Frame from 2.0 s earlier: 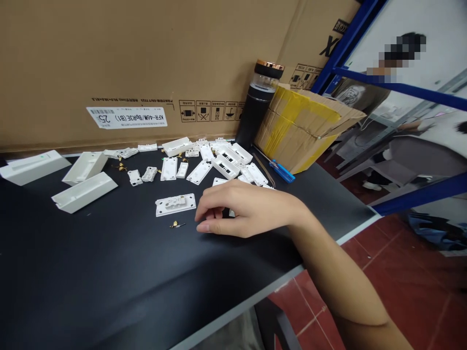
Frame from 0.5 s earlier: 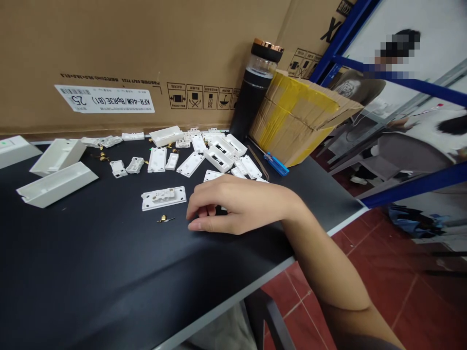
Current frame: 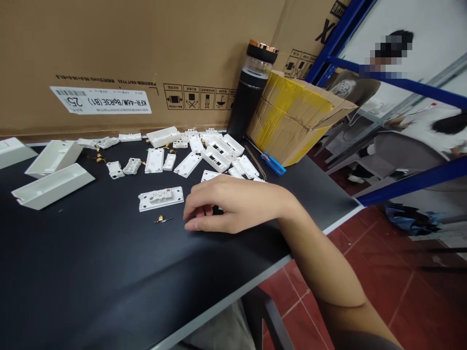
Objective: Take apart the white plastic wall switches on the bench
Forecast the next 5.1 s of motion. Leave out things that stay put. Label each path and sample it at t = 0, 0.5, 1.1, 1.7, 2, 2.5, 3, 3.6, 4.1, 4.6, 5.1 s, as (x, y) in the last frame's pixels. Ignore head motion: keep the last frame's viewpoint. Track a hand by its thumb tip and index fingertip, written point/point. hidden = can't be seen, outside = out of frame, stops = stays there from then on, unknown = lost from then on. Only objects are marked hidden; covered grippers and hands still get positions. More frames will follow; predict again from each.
white switch base plate: (161, 198) (161, 198) (161, 198) (160, 197) (160, 197) (147, 203) (146, 208) (146, 202) (150, 198) (153, 202) (146, 202)
small brass terminal: (161, 219) (161, 219) (161, 219) (161, 219) (161, 219) (161, 219) (161, 219) (158, 216) (164, 209) (169, 202) (170, 203)
small metal tool: hidden (137, 228) (129, 217) hidden hidden hidden hidden hidden hidden hidden hidden
right hand: (188, 230)/(194, 231) (178, 220)/(177, 218) (120, 221)/(94, 232) (241, 147)/(248, 156) (252, 154)/(260, 159) (191, 187)/(195, 185) (170, 174)/(166, 171) (164, 218)/(164, 220) (152, 224)/(166, 227) (171, 202)/(177, 207) (180, 173)/(179, 169)

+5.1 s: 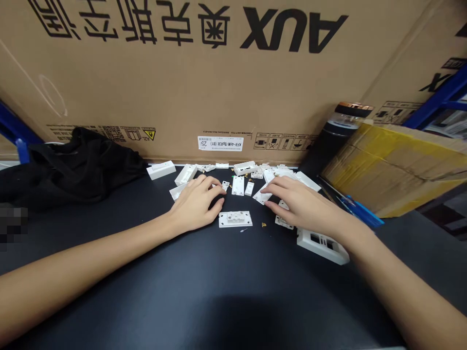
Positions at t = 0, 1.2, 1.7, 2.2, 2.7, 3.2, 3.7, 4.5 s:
white switch cover housing: (322, 245) (319, 245) (234, 232) (223, 242) (222, 252) (220, 237) (219, 223) (217, 208)
white rocker button: (249, 189) (249, 189) (249, 189) (249, 189) (249, 186) (268, 189) (237, 216) (235, 204)
left hand: (223, 199)/(225, 194) (232, 224)/(232, 213) (239, 216)/(244, 208) (238, 222)/(245, 208) (242, 266)/(261, 235) (243, 223)/(254, 237) (243, 209)/(240, 215) (214, 183)/(220, 188)
right hand: (267, 202)/(262, 198) (332, 253)/(335, 242) (240, 248)/(249, 234) (267, 185)/(265, 181) (249, 189)/(248, 184) (270, 201)/(266, 179) (241, 226)/(240, 215) (241, 214)/(238, 208)

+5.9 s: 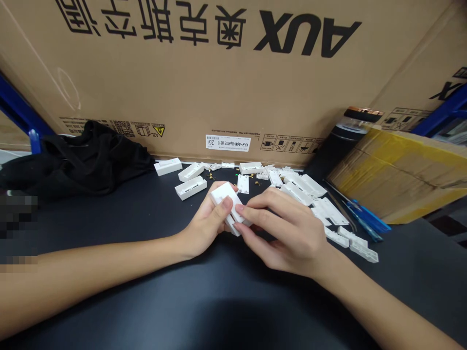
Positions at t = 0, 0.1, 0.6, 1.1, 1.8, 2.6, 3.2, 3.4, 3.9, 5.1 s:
white switch cover housing: (228, 206) (228, 206) (228, 204) (231, 209) (233, 226) (261, 241) (231, 218) (231, 218) (237, 216) (237, 218)
white rocker button: (234, 206) (234, 207) (232, 204) (238, 208) (223, 228) (251, 250) (229, 216) (234, 218) (245, 217) (247, 219)
tiny green indicator piece: hidden hidden hidden hidden hidden hidden (235, 165) (254, 187) (249, 207) (246, 210)
left hand: (228, 196)/(234, 193) (227, 196)/(233, 192) (237, 199)/(237, 193) (242, 208)/(245, 200) (246, 222)/(246, 218) (259, 255)/(249, 233) (245, 217)/(241, 213) (242, 203)/(241, 210) (246, 213)/(244, 210) (252, 217)/(244, 212)
right hand: (243, 223)/(238, 218) (242, 221)/(238, 219) (239, 215)/(243, 212) (240, 224)/(243, 209) (245, 174)/(236, 173) (241, 177)/(233, 177) (246, 174)/(238, 172) (259, 190)/(259, 183) (258, 213)/(257, 206) (260, 216)/(254, 222)

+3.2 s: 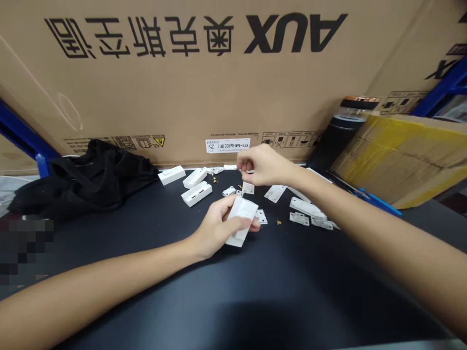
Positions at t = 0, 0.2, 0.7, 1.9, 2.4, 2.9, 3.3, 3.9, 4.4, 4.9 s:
white switch cover housing: (241, 221) (241, 221) (247, 219) (247, 221) (248, 227) (247, 230) (241, 218) (233, 207) (232, 208) (234, 211)
white rocker button: (242, 222) (243, 223) (251, 220) (250, 221) (252, 228) (249, 228) (241, 218) (231, 207) stops
tiny green indicator piece: (239, 168) (261, 189) (258, 209) (256, 212) (258, 221) (249, 221) (241, 222) (230, 222) (230, 219) (230, 216)
left hand: (255, 219)/(250, 215) (251, 205)/(250, 212) (256, 215)/(253, 211) (262, 219)/(253, 214) (259, 228)/(256, 221) (266, 236)/(258, 229) (253, 212)/(247, 209) (240, 200)/(242, 199) (238, 199)/(239, 203) (240, 204)/(240, 204)
right hand: (250, 176)/(242, 174) (266, 191)/(266, 185) (267, 213)/(266, 207) (270, 216)/(264, 223) (262, 222)/(266, 213) (256, 235)/(255, 218) (272, 209)/(266, 199) (270, 207)/(270, 206) stops

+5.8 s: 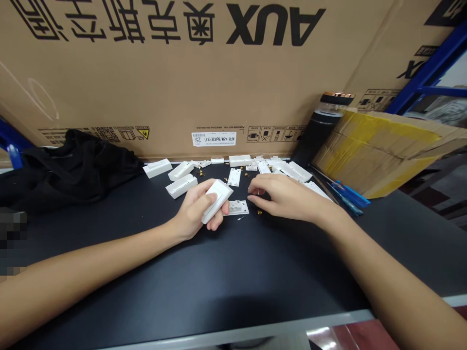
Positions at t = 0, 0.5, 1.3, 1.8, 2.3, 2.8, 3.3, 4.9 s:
white switch base plate: (236, 207) (236, 207) (233, 207) (234, 206) (230, 239) (242, 240) stops
white switch cover housing: (216, 200) (215, 199) (206, 190) (204, 187) (208, 188) (225, 211) (246, 184) (250, 184)
white switch cover housing: (181, 186) (181, 186) (181, 186) (181, 186) (181, 186) (181, 186) (185, 184) (83, 234)
white rocker button: (215, 199) (213, 198) (204, 189) (202, 186) (206, 187) (223, 213) (246, 183) (249, 182)
tiny green indicator piece: (211, 197) (213, 193) hidden hidden hidden (226, 214) (256, 184) (256, 182)
left hand: (221, 192)/(222, 199) (219, 193)/(220, 196) (207, 183)/(210, 185) (206, 177)/(206, 182) (210, 178)/(210, 183) (228, 230)/(235, 204) (206, 185)/(194, 173) (54, 248)/(90, 212)
right hand: (253, 197)/(255, 199) (252, 196)/(253, 198) (243, 206)/(241, 196) (237, 212)/(239, 204) (239, 251)/(238, 236) (236, 221)/(220, 197) (249, 199)/(254, 180) (254, 194)/(258, 181)

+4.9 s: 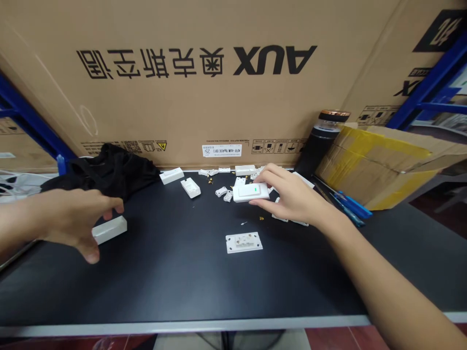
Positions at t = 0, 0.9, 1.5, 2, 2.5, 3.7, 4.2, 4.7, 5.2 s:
white switch cover housing: (251, 193) (252, 191) (251, 195) (251, 196) (252, 196) (244, 201) (236, 206) (234, 206) (231, 206)
white switch cover housing: (109, 230) (196, 217) (196, 216) (196, 216) (196, 216) (196, 216) (196, 216) (201, 213) (206, 209)
white switch cover with rocker: (190, 188) (190, 188) (190, 186) (187, 185) (185, 180) (188, 183) (206, 186) (232, 198) (246, 223)
white rocker button: (250, 191) (252, 189) (251, 193) (251, 194) (251, 194) (243, 198) (236, 202) stops
left hand: (89, 239)/(116, 212) (197, 200)/(195, 204) (189, 192)/(185, 190) (189, 193)/(182, 191) (184, 178)/(186, 187) (190, 184)/(193, 186) (210, 199)/(211, 194) (236, 219)/(240, 205) (203, 222)/(206, 211)
right hand: (254, 201)/(258, 189) (255, 201)/(259, 187) (254, 203)/(257, 189) (253, 204)/(257, 191) (254, 204)/(258, 190) (245, 207)/(250, 196) (234, 206)/(233, 194) (230, 207)/(239, 201) (259, 231)/(250, 221)

